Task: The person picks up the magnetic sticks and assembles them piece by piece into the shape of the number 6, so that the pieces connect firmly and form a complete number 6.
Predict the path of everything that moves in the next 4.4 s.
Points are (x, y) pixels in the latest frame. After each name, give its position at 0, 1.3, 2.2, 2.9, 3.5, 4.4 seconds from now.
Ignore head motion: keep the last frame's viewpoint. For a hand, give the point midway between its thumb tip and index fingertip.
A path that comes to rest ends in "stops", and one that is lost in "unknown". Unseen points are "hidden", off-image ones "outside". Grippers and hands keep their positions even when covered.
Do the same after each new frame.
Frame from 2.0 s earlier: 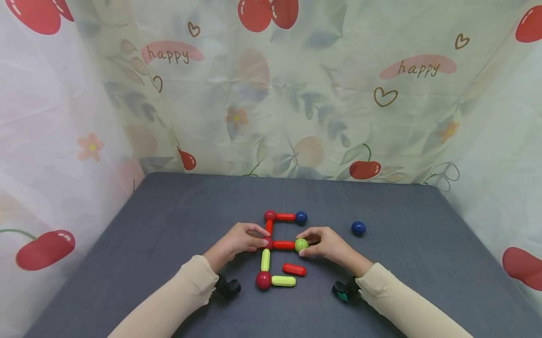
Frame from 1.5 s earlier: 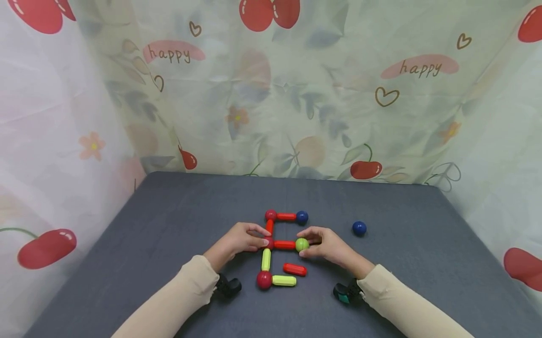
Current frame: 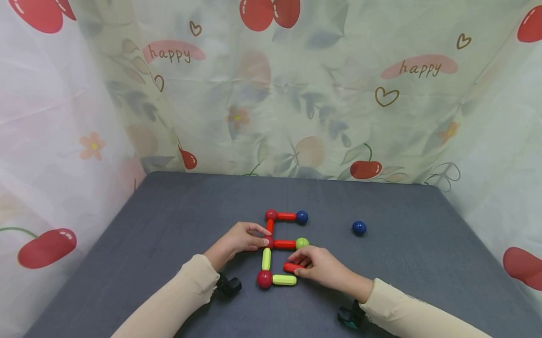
red magnetic stick: (295, 269) (304, 270) (304, 265) stops
right hand: (290, 263) (301, 264) (302, 258) (303, 257) (303, 256) (334, 216)

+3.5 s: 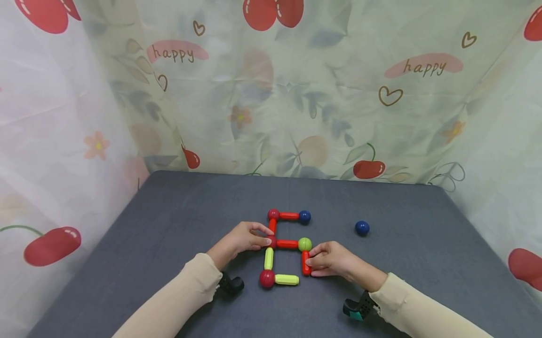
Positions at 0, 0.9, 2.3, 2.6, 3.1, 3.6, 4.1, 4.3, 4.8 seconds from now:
left hand: (273, 236) (273, 236) (273, 236) (272, 234) (272, 242) (282, 270) (281, 275) stops
right hand: (305, 256) (337, 216) (353, 226) stops

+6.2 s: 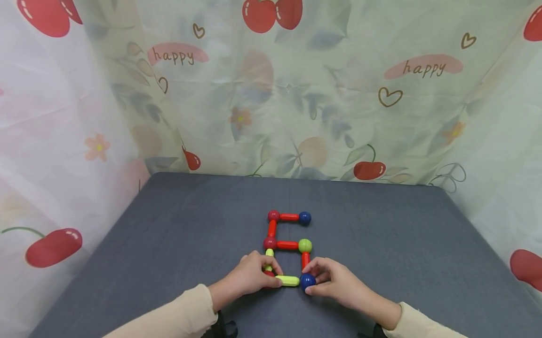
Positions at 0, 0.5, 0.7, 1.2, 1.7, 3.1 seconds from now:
right hand: (303, 277) (303, 279) (304, 279) (303, 278) (301, 266) (299, 261)

